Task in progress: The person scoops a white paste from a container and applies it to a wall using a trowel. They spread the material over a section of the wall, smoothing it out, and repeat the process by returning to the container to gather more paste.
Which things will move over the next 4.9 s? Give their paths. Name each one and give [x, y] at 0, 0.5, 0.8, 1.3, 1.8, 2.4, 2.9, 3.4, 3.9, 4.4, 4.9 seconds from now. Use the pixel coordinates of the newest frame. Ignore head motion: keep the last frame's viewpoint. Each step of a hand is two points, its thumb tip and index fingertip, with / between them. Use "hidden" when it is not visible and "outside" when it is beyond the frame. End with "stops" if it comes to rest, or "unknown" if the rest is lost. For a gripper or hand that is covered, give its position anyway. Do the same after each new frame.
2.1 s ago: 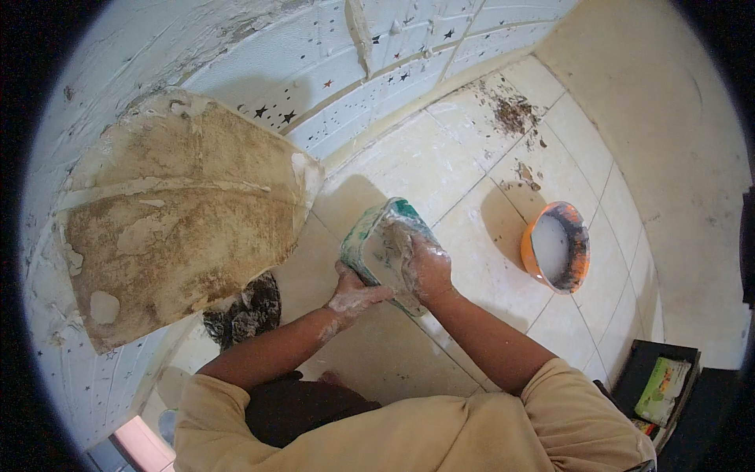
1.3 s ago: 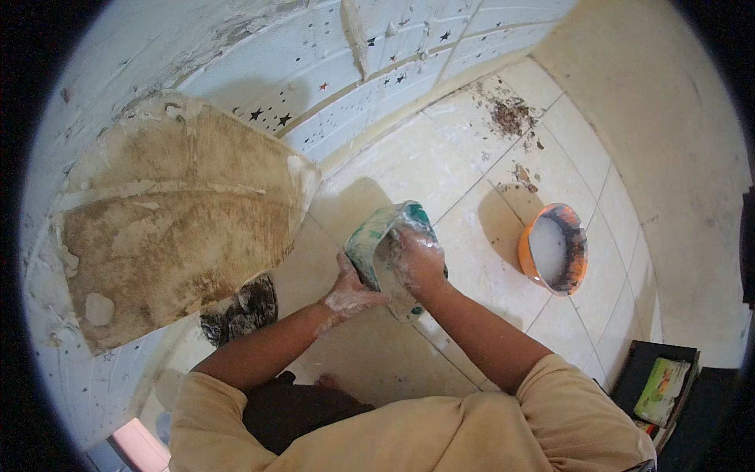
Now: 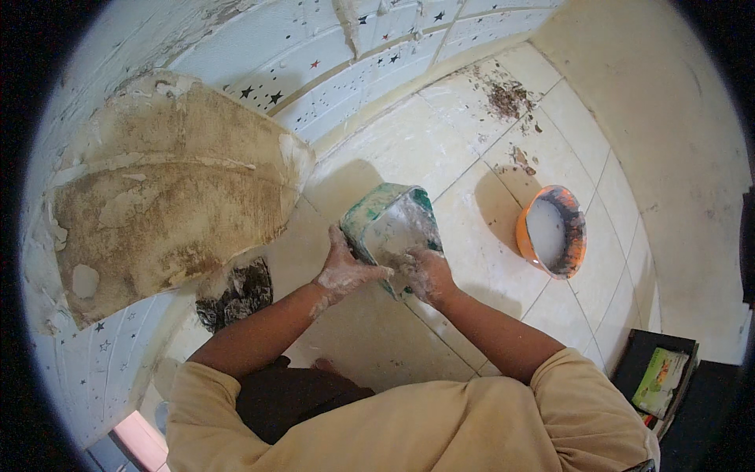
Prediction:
green plastic paste container: [392, 234] [392, 235] [392, 234] [392, 232] [391, 237] [388, 236] [388, 235] [379, 240] [382, 247] stops
paste-covered trowel: [403, 269] [405, 258] [403, 243] [389, 233] [398, 247] [395, 242] [381, 236] [417, 226] [417, 236] [408, 241] [424, 246]
left hand: [390, 269]/[359, 223] [393, 280]/[360, 217] [392, 276]/[359, 224] [388, 276]/[355, 229] [386, 279]/[357, 222] [387, 276]/[352, 222] [380, 273]/[359, 223] [369, 282]/[365, 248] [336, 291]/[341, 257] unknown
right hand: [402, 273]/[403, 258] [405, 259]/[398, 245] [402, 250]/[401, 236] [395, 242]/[394, 224] [395, 249]/[386, 233] [397, 242]/[390, 227] [377, 242]/[371, 229] [447, 222]/[424, 212] [443, 225]/[410, 217] [434, 226]/[383, 220] [451, 234]/[393, 217]

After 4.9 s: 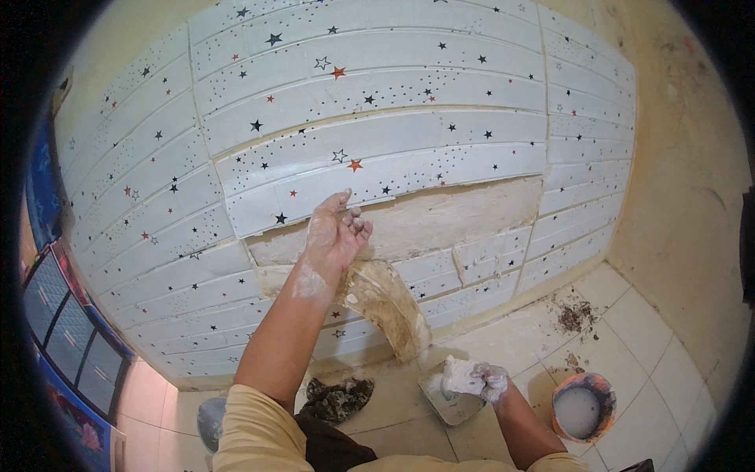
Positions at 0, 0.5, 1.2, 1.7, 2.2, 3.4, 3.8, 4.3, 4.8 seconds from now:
paste-covered trowel: [466, 378] [470, 378] [479, 356] [408, 277] [319, 233] [270, 218] [276, 233] [293, 210] [366, 179]
star-patterned wall panel flap: [375, 163] [374, 161] [371, 138] [354, 144] [358, 134] [341, 126] stops
left hand: [346, 194]/[348, 199] [354, 192]/[357, 202] [324, 164]/[328, 131] [256, 158]/[247, 140] [251, 141]/[240, 131] [247, 130]/[228, 124] [249, 133]/[230, 126] stops
right hand: [478, 369]/[456, 362] [483, 372]/[460, 363] [495, 353]/[483, 346] [430, 274]/[413, 260] [338, 222]/[329, 211] [277, 252]/[261, 232] [298, 255]/[275, 245] [310, 212]/[318, 198] [381, 182]/[389, 174]

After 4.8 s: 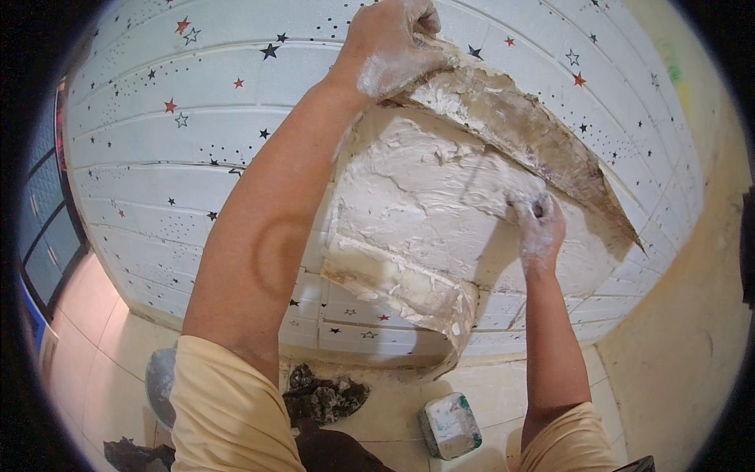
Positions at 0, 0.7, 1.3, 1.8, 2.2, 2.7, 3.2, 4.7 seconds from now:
paste-covered trowel: [501, 189] [423, 162] [532, 219] [559, 229] [421, 180] [387, 237] [494, 221] [498, 197]
star-patterned wall panel flap: [519, 124] [522, 126] [520, 122] [528, 126] [534, 134] [516, 125] [528, 133] [521, 133]
right hand: [520, 203]/[528, 199] [438, 184]/[446, 177] [544, 228]/[547, 229] [542, 241]/[554, 241] [413, 179]/[431, 166] [401, 256]/[409, 240] [500, 230]/[523, 222] [516, 207]/[535, 199]

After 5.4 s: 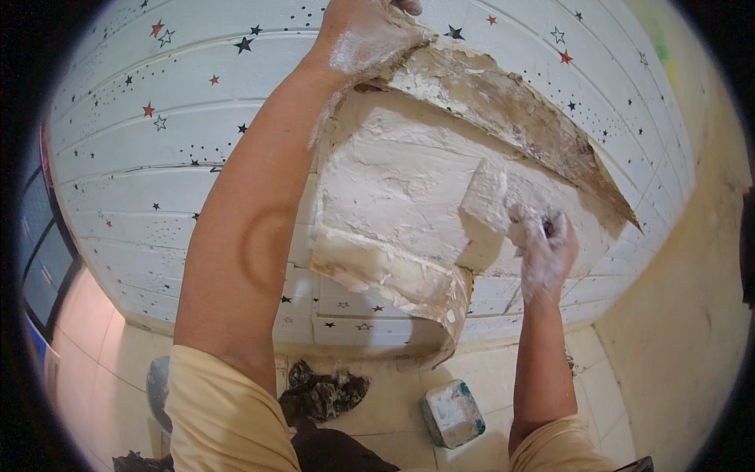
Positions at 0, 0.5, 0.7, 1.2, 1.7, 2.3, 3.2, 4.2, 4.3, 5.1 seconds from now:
paste-covered trowel: [504, 203] [490, 169] [536, 206] [578, 229] [447, 201] [371, 165] [356, 174] [381, 173] [380, 168] [369, 195]
star-patterned wall panel flap: [507, 109] [515, 111] [520, 113] [523, 118] [510, 117] [504, 111] [490, 108] stops
left hand: [427, 33]/[404, 18] [421, 34]/[390, 15] [420, 37]/[400, 16] [420, 31]/[397, 12] [415, 37]/[394, 20] [420, 34]/[404, 18] [381, 44]/[365, 15] [385, 40]/[369, 17] [384, 40]/[367, 16] [379, 43]/[360, 22]
right hand: [522, 213]/[529, 215] [494, 179]/[512, 175] [547, 215]/[556, 216] [576, 224]/[586, 225] [455, 215]/[473, 209] [399, 173]/[391, 148] [374, 188]/[377, 170] [393, 226]/[386, 214] [391, 221]/[384, 209] [373, 254]/[362, 237]

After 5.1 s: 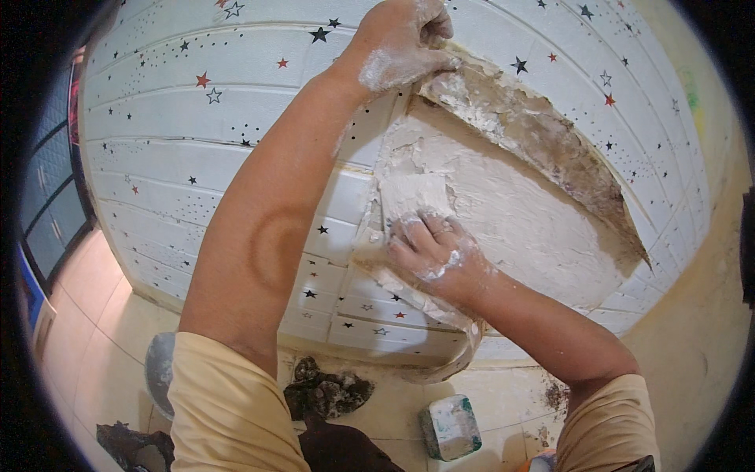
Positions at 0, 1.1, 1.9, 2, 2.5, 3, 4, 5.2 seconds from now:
paste-covered trowel: [415, 203] [512, 221] [586, 261] [584, 261] [586, 342] [558, 407] [501, 422] [528, 430]
star-patterned wall panel flap: [540, 136] [541, 133] [558, 151] [554, 147] [562, 168] [561, 206] [597, 220] [563, 222]
left hand: [450, 59]/[435, 35] [450, 62]/[435, 40] [442, 59]/[431, 35] [435, 58]/[425, 35] [418, 64]/[423, 47] [436, 126]/[429, 70] [557, 238]/[581, 206] [428, 432]/[409, 425]
right hand: [411, 261]/[403, 244] [528, 229]/[538, 216] [589, 271]/[597, 266] [587, 273]/[595, 266] [589, 351]/[595, 350] [559, 415]/[568, 410] [508, 428]/[516, 423] [534, 436]/[540, 433]

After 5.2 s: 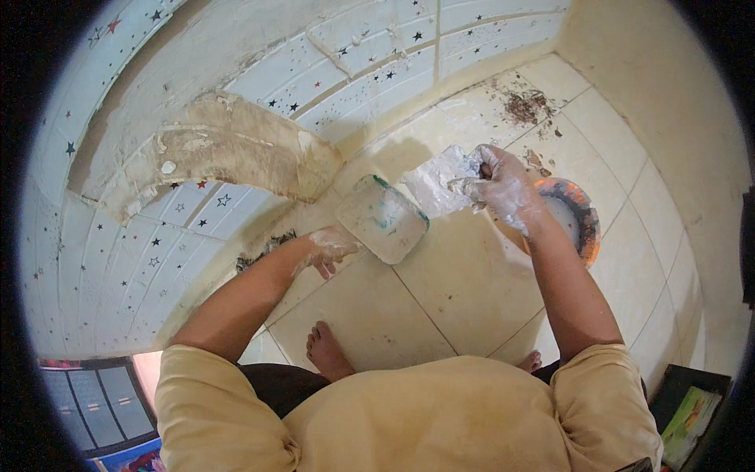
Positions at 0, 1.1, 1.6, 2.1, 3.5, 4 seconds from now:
green plastic paste container: [383, 219] [409, 221] [434, 213] [430, 204] [437, 218] [453, 224]
paste-covered trowel: [446, 181] [441, 206] [448, 208] [434, 218] [421, 237] [447, 203]
left hand: [355, 244]/[343, 247] [385, 223]/[388, 217] [428, 214]/[409, 188] [409, 189]/[401, 173] [422, 193]/[419, 168] [433, 210]/[414, 168]
right hand: [462, 184]/[472, 175] [452, 212]/[465, 202] [461, 217]/[461, 200] [442, 233]/[440, 214] [421, 266]/[410, 257] [454, 199]/[461, 189]

